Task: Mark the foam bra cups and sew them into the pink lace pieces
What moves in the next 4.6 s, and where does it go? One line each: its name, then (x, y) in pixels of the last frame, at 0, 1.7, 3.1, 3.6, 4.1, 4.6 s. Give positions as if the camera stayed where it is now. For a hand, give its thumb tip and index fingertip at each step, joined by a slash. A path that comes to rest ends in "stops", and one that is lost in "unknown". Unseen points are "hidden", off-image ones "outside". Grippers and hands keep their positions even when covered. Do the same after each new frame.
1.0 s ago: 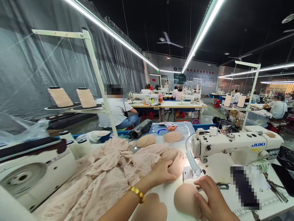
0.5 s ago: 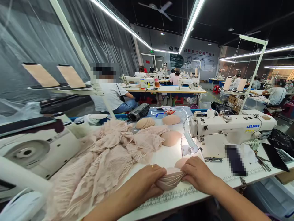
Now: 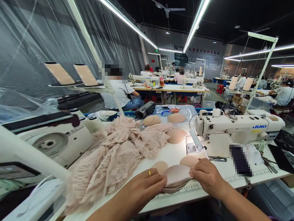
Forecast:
thick stack of beige foam bra cups: (189, 161) (188, 167) (192, 171) stops
small stack of beige foam bra cups: (176, 136) (179, 143) (172, 150) (173, 152) (171, 152) (167, 155)
left hand: (158, 185)/(171, 185) (180, 151)/(179, 141) (167, 152)/(165, 148) (165, 153)/(167, 147) (161, 156)/(166, 150) (153, 158)/(148, 163)
right hand: (194, 173)/(186, 174) (196, 164)/(190, 157) unknown

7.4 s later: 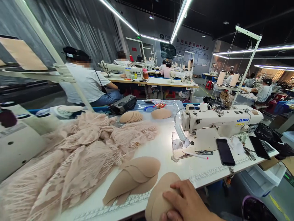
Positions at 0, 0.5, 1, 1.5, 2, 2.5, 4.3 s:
thick stack of beige foam bra cups: (163, 198) outside outside outside outside outside hidden
white marking pen with pink end: (196, 155) (196, 155) (196, 155) (201, 181) (215, 209) (214, 219) (218, 213)
right hand: outside/(162, 197) (191, 182)/(177, 185) (190, 212)/(180, 209) (199, 172)/(190, 172) (215, 206)/(208, 203) (213, 214)/(204, 211) (210, 203)/(207, 220)

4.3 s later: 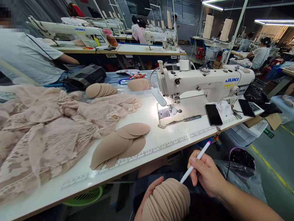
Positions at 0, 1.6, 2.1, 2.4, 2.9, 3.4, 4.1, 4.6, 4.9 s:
white marking pen with pink end: (196, 161) (200, 167) (194, 173) (196, 171) (196, 170) (193, 175) (192, 175) (194, 174) (192, 179)
right hand: (191, 155)/(192, 167) (194, 163)/(194, 175) (188, 170)/(188, 181) (190, 168)/(190, 179) (190, 167)/(190, 178) (188, 171)/(188, 182) (184, 175)/(185, 185) (187, 173)/(188, 184) (185, 180)/(186, 189)

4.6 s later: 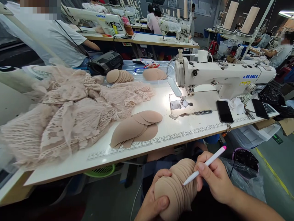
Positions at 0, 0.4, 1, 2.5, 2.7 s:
left hand: (166, 197)/(167, 177) (168, 197)/(168, 171) (169, 195)/(170, 172) (170, 196)/(171, 167) (178, 207)/(170, 158)
right hand: (198, 163)/(197, 173) (196, 169)/(195, 178) (198, 165)/(197, 174) (199, 167)/(193, 174) (190, 179)/(184, 160)

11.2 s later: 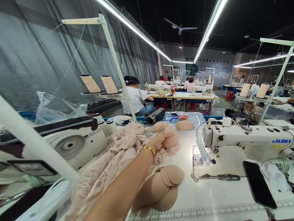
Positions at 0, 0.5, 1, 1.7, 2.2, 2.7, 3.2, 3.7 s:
thick stack of beige foam bra cups: (169, 139) (163, 142) (156, 145) stops
fanned pile of beige foam bra cups: (160, 188) (160, 188) (160, 188) (168, 193) (177, 190) outside outside outside
white marking pen with pink end: hidden hidden hidden (185, 180) (189, 186) outside outside outside

